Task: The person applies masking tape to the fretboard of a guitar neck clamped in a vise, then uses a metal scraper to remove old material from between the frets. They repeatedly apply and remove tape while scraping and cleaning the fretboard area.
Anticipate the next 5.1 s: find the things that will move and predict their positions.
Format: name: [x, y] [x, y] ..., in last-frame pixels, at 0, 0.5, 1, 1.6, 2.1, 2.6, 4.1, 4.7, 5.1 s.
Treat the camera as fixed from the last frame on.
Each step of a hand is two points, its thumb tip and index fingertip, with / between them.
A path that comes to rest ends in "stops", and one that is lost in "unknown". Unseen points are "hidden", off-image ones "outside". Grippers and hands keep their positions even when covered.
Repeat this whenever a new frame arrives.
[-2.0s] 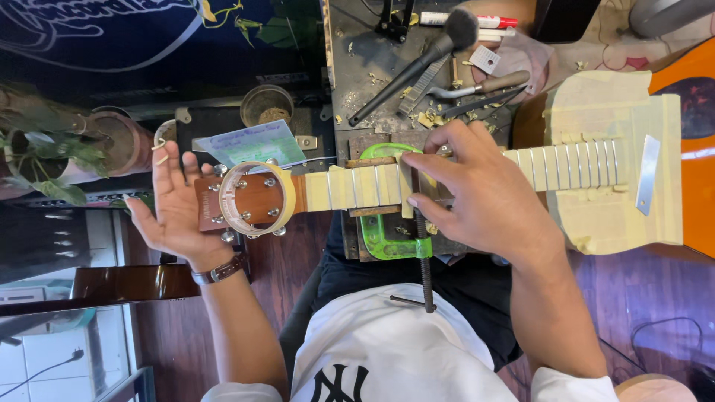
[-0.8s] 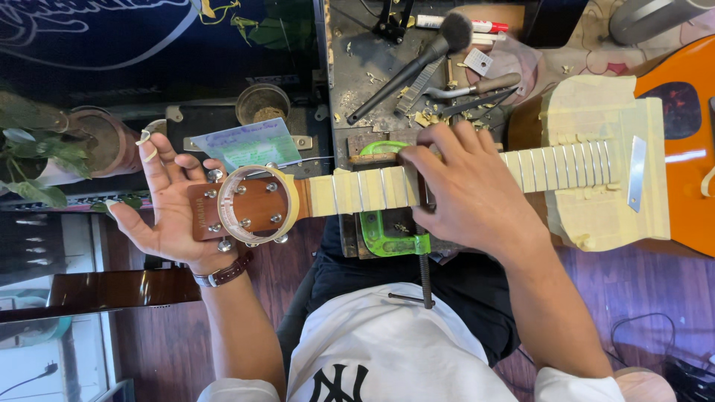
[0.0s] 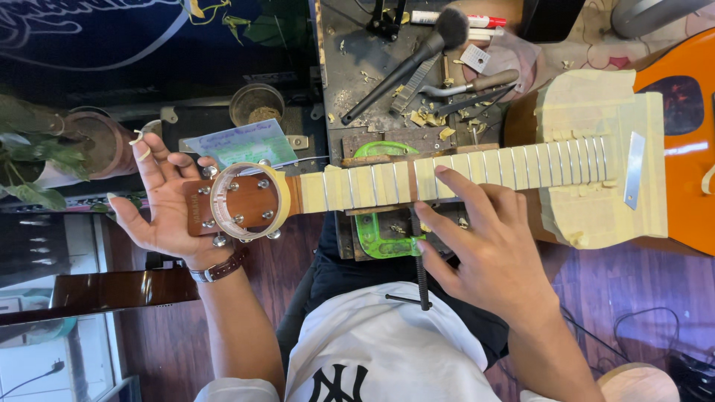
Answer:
narrow strip of masking tape: [708, 179] [708, 179] [708, 179] outside outside [713, 176] [423, 186] [412, 188] [413, 188]
small curled tape scrap: [136, 137] [113, 180] hidden hidden hidden hidden hidden hidden hidden
left hand: [113, 205]/[139, 143] [115, 181]/[113, 183] [151, 186]/[188, 102] [407, 94]/[414, 92] [455, 121]/[468, 98] [471, 162]/[485, 143] [423, 156]/[432, 151] [413, 154]/[422, 151] [412, 154]/[422, 150]
right hand: [421, 240]/[419, 207] [487, 259]/[487, 236] [610, 270]/[619, 252] outside [714, 185]/outside [696, 198]/[709, 187] [430, 219]/[424, 223] [417, 216]/[417, 213] [415, 216]/[415, 215]

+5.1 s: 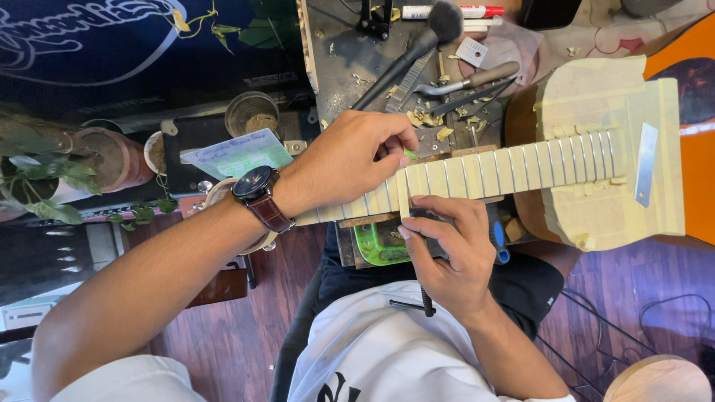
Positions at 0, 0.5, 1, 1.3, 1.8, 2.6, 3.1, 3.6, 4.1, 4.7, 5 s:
narrow strip of masking tape: [403, 194] [404, 195] [404, 196] [404, 196] [404, 196] [403, 195] [401, 193] [400, 194] [395, 191] [383, 193] [383, 193]
left hand: [402, 158]/[412, 154] [401, 159]/[411, 150] [403, 158]/[414, 150] [403, 157]/[414, 149] [402, 158]/[414, 149] [402, 159]/[412, 149] [402, 158]/[413, 137] [369, 151]/[366, 123] [123, 222]/[120, 216] [170, 202]/[176, 190] [166, 203]/[183, 191]
right hand: [407, 223]/[407, 222] [406, 225]/[407, 222] [406, 224]/[407, 222] [408, 224]/[408, 222] [408, 225]/[408, 223] [408, 224]/[409, 223] [407, 218]/[404, 221] [440, 204]/[431, 203] [407, 213]/[401, 167] [410, 245]/[395, 183] [422, 291]/[407, 245]

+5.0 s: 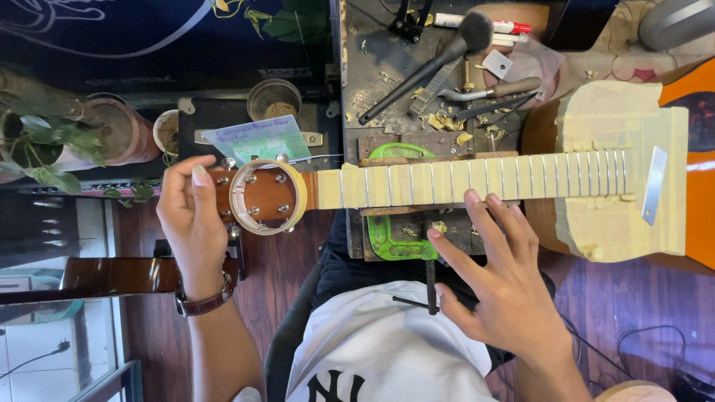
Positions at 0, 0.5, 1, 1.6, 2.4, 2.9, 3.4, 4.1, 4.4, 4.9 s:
roll of masking tape: [268, 197] [266, 197] [365, 287] [592, 273] [663, 206] stops
left hand: [198, 170]/[212, 162] [243, 178]/[241, 164] [322, 248]/[324, 231] [410, 304]/[404, 259] [357, 224]/[335, 166] [365, 227]/[343, 182] [356, 217]/[340, 190] [358, 221]/[336, 200] [361, 222]/[338, 197] [365, 227]/[337, 201]
right hand: [439, 283]/[431, 237] [446, 306]/[444, 268] [442, 345]/[445, 289] [570, 313]/[611, 285] [644, 245]/[665, 221] [481, 230]/[486, 215] [400, 165]/[392, 155] [369, 158]/[387, 172] [370, 151]/[388, 169] [393, 173]/[417, 185]

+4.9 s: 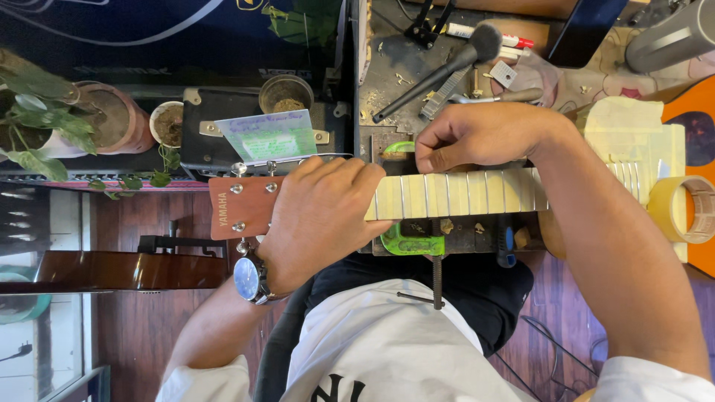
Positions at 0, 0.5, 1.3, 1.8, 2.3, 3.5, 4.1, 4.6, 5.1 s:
narrow strip of masking tape: [421, 197] [421, 197] [421, 197] [421, 197] [421, 197] [421, 197] [418, 188] [415, 183] [416, 254]
wide strip of masking tape: [412, 197] [412, 197] [412, 197] [412, 197] [412, 197] [412, 197] [410, 188] [408, 183] [413, 254]
left hand: [387, 219]/[365, 191] [389, 220]/[365, 187] [389, 219]/[367, 180] [391, 211]/[376, 171] [390, 213]/[371, 173] [384, 217]/[367, 178] [387, 218]/[368, 177] [389, 212]/[368, 170] [386, 209]/[370, 163]
right hand: [418, 167]/[440, 180] [424, 166]/[443, 181] [423, 163]/[440, 177] [410, 155]/[437, 177] [427, 156]/[450, 175] [430, 159]/[446, 172] [430, 169]/[440, 176] [431, 156]/[436, 164] [423, 265]/[426, 273]

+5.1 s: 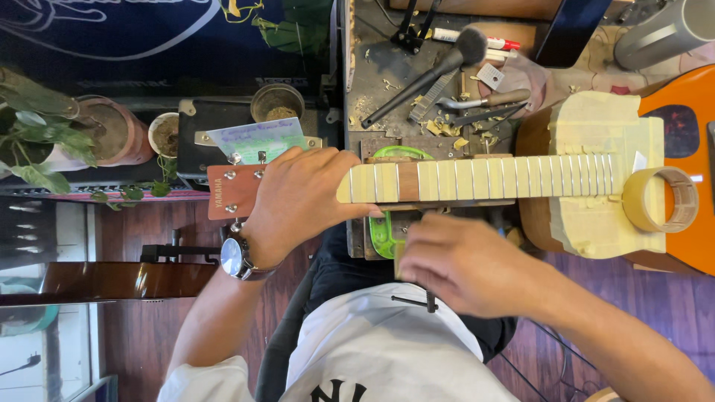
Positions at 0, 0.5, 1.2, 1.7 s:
narrow strip of masking tape: [401, 257] [447, 241] [486, 221] [521, 206]
wide strip of masking tape: [399, 257] [446, 240] [480, 217] [516, 204]
left hand: [372, 213]/[354, 168] [378, 220]/[351, 174] [460, 236]/[454, 249] [490, 239]/[489, 231]
right hand: [406, 268]/[410, 276] [478, 242]/[469, 246] [502, 239]/[516, 198] [503, 234]/[498, 249]

